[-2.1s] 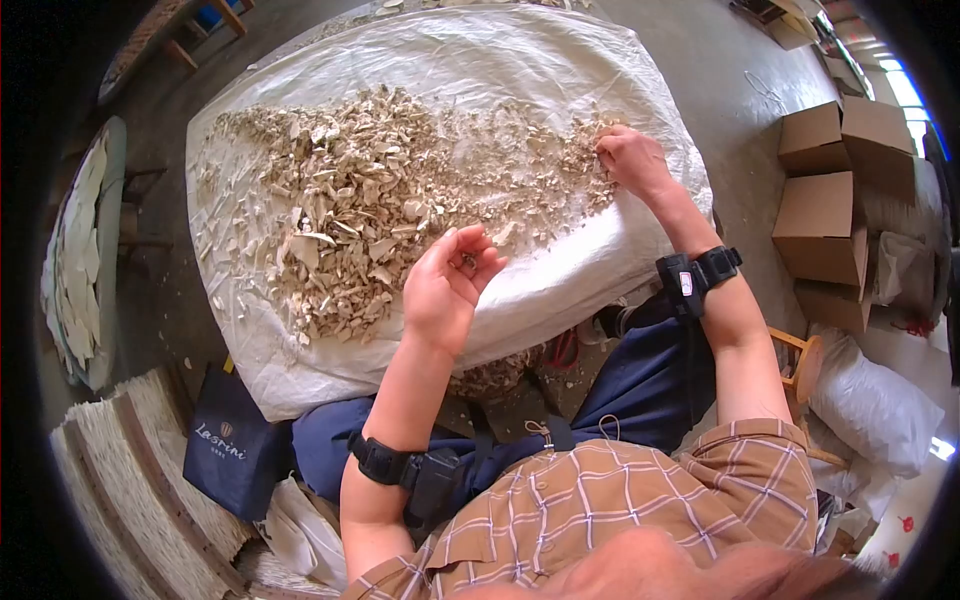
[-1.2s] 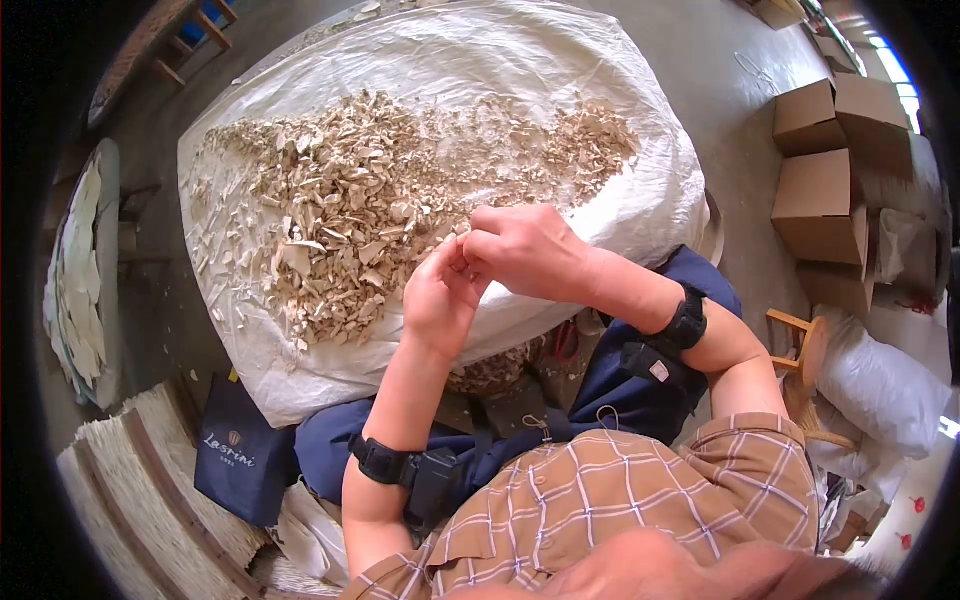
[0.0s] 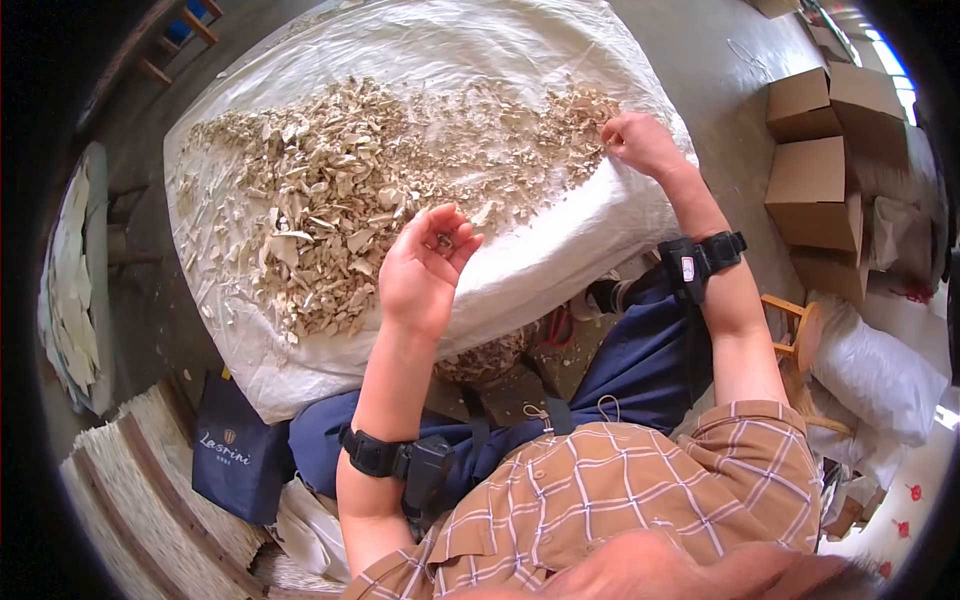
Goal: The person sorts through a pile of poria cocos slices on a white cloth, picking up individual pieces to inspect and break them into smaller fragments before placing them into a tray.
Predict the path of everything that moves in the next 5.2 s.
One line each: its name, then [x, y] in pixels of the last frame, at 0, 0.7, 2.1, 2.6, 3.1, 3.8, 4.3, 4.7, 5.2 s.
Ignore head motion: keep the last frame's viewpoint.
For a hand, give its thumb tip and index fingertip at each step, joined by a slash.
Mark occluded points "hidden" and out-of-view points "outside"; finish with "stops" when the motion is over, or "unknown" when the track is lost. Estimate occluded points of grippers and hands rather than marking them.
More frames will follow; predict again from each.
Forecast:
handful of small dark poria scraps: [441, 243] [441, 244] hidden hidden [446, 253] [446, 252] [446, 251] [448, 252] [466, 250]
right hand: [617, 143]/[609, 139] [598, 127]/[599, 132] [615, 136]/[612, 131] [614, 136]/[611, 129] [591, 108]/[585, 102] [567, 121]/[566, 121] [582, 99]/[576, 105] [571, 96]/[566, 100] [491, 233]/[480, 228]

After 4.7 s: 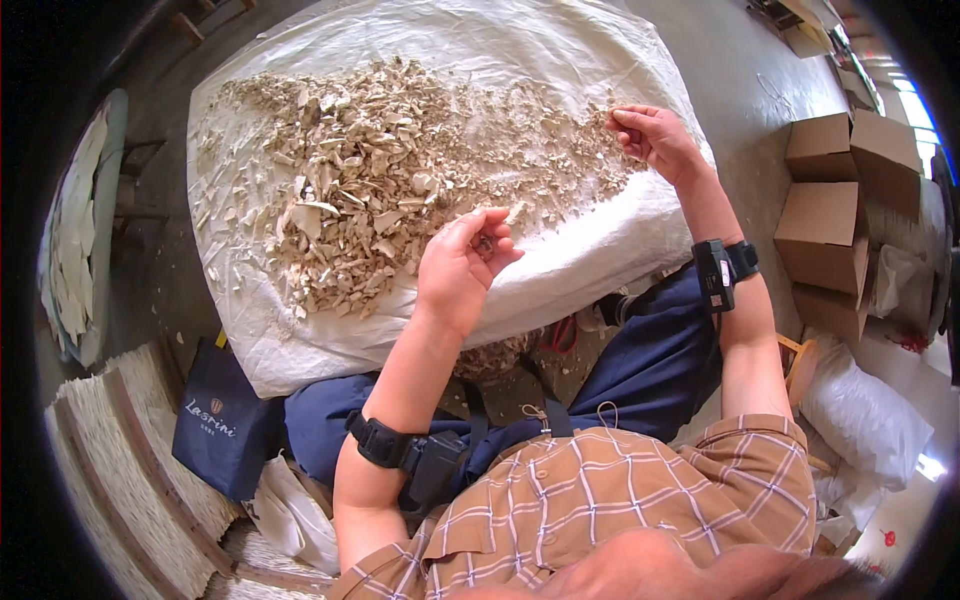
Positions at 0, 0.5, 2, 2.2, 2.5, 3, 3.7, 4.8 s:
handful of small dark poria scraps: [483, 244] [501, 245] [393, 221] [390, 224] [389, 225] [396, 224] [403, 223] [469, 236]
left hand: [474, 213]/[498, 215] [486, 217]/[519, 212] [355, 192]/[382, 182] [353, 196]/[380, 186] [355, 197]/[379, 188] [359, 196]/[386, 186] [368, 194]/[398, 184] [454, 206]/[483, 202]
right hand: [617, 111]/[611, 115] [533, 231]/[523, 225] [539, 198]/[538, 198] [604, 133]/[598, 132] [607, 121]/[601, 118] [609, 123]/[607, 121] [615, 113]/[613, 118] [628, 125]/[611, 112]

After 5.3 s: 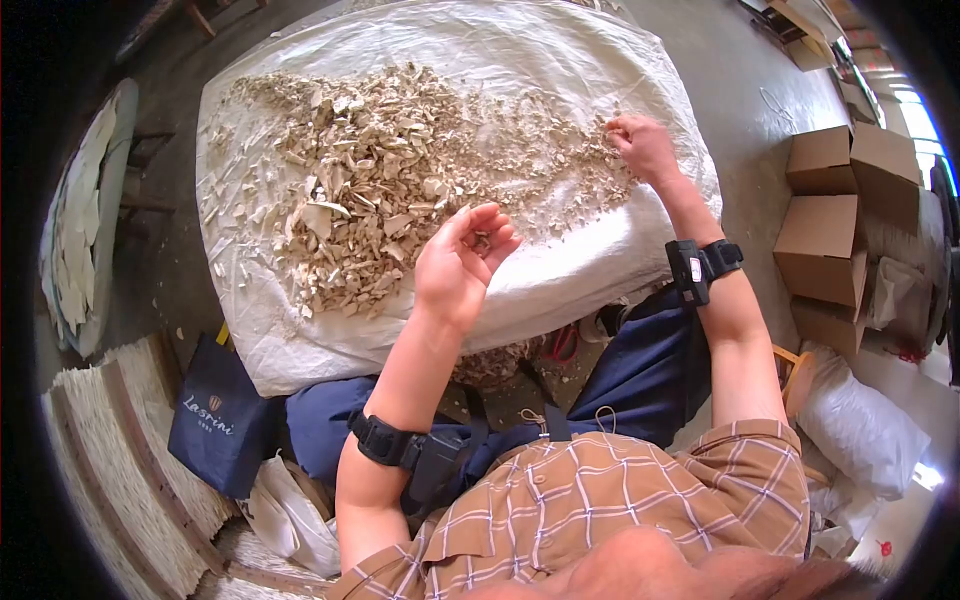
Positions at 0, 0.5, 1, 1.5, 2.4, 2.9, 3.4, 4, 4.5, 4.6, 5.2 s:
handful of small dark poria scraps: [478, 242] [477, 240] [474, 241] [484, 241] [481, 240] [421, 223] [423, 222] [426, 221] [439, 226] [429, 223] [413, 219]
left hand: [462, 211]/[492, 208] [460, 209]/[490, 208] [455, 211]/[487, 210] [468, 210]/[497, 209] [461, 206]/[487, 206] [388, 195]/[413, 188] [390, 193]/[417, 186] [393, 191]/[421, 184] [409, 194]/[436, 190] [398, 193]/[425, 186] [381, 192]/[408, 181]
right hand: [615, 135]/[609, 131] [615, 129]/[609, 126] [587, 129]/[584, 128] [576, 150]/[569, 151] [638, 166]/[636, 165] [623, 157]/[616, 150] [625, 168]/[617, 163] [608, 203]/[605, 201] [633, 160]/[632, 160] [634, 154]/[630, 149] [642, 155]/[639, 153]

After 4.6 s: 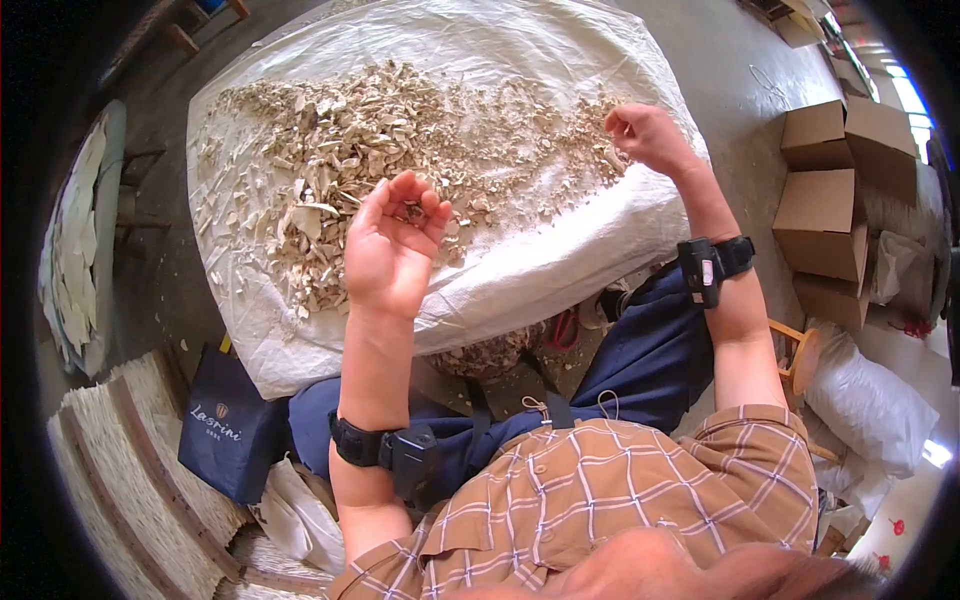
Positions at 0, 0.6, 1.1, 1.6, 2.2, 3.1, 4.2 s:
right hand: [619, 134]/[615, 129] [628, 135]/[625, 133] [626, 158]/[625, 157] [633, 155]/[632, 155] [624, 150]/[626, 155] [653, 139]/[650, 136] [623, 151]/[616, 146]

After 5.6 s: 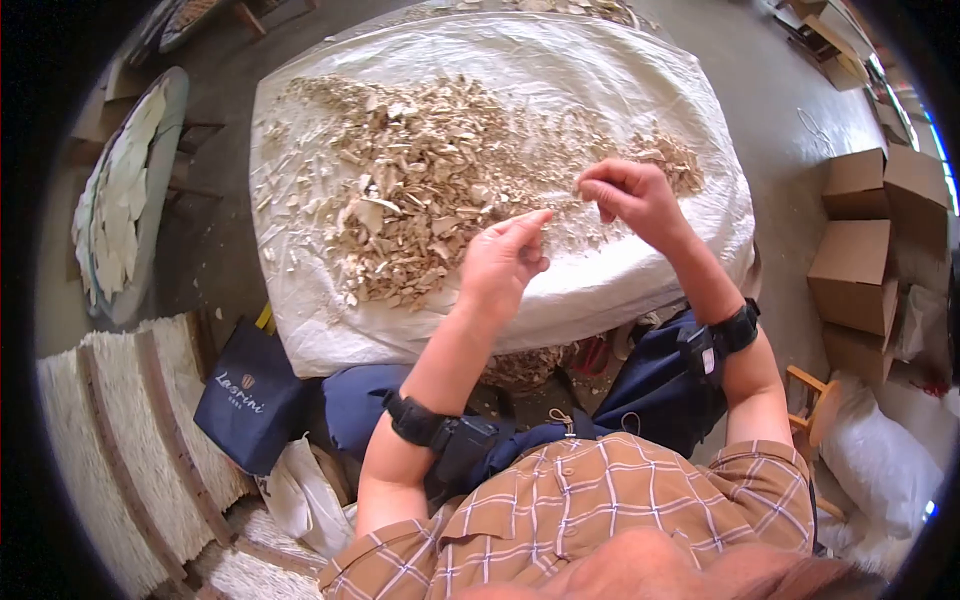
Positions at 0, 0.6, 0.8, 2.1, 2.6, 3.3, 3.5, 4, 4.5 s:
small pale poria fragment: [578, 192] [548, 219] [554, 227] [527, 241] [559, 219] hidden hidden hidden hidden
left hand: [536, 215]/[548, 212] [535, 216]/[546, 219] [536, 222]/[549, 224] [520, 231]/[529, 238] [549, 213]/[555, 226] [533, 192]/[545, 213] [514, 195]/[530, 210] [523, 197]/[549, 198] [543, 193]/[550, 215]
right hand: [588, 185]/[582, 187] [553, 206]/[546, 215] [565, 210]/[551, 221] [544, 234]/[545, 230] [574, 224]/[588, 222] [587, 167]/[596, 172] [580, 178]/[579, 176] [549, 238]/[549, 231] [563, 212]/[556, 199]

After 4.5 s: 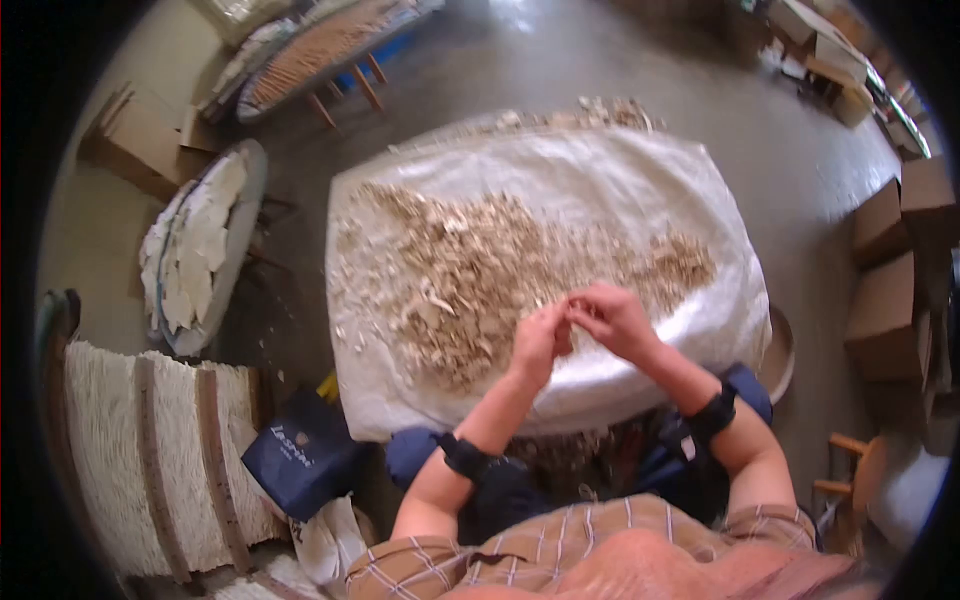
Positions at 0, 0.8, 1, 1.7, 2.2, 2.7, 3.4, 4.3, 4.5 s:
poria piece with brown skin: hidden hidden hidden hidden hidden hidden [561, 285] [560, 309] [559, 307]
left hand: [561, 299]/[567, 316] [545, 302]/[570, 313] [531, 293]/[557, 303] [470, 268]/[494, 268] [444, 269]/[468, 267] [438, 272]/[461, 270] [486, 280]/[508, 279] [546, 307]/[551, 309] [545, 302]/[547, 309]
right hand: [574, 314]/[570, 304] [659, 279]/[660, 281] [672, 273]/[670, 274] [699, 243]/[691, 232] [582, 333]/[569, 325] [568, 323]/[555, 303] [566, 283]/[561, 277] [570, 307]/[566, 310] [569, 304]/[564, 306]

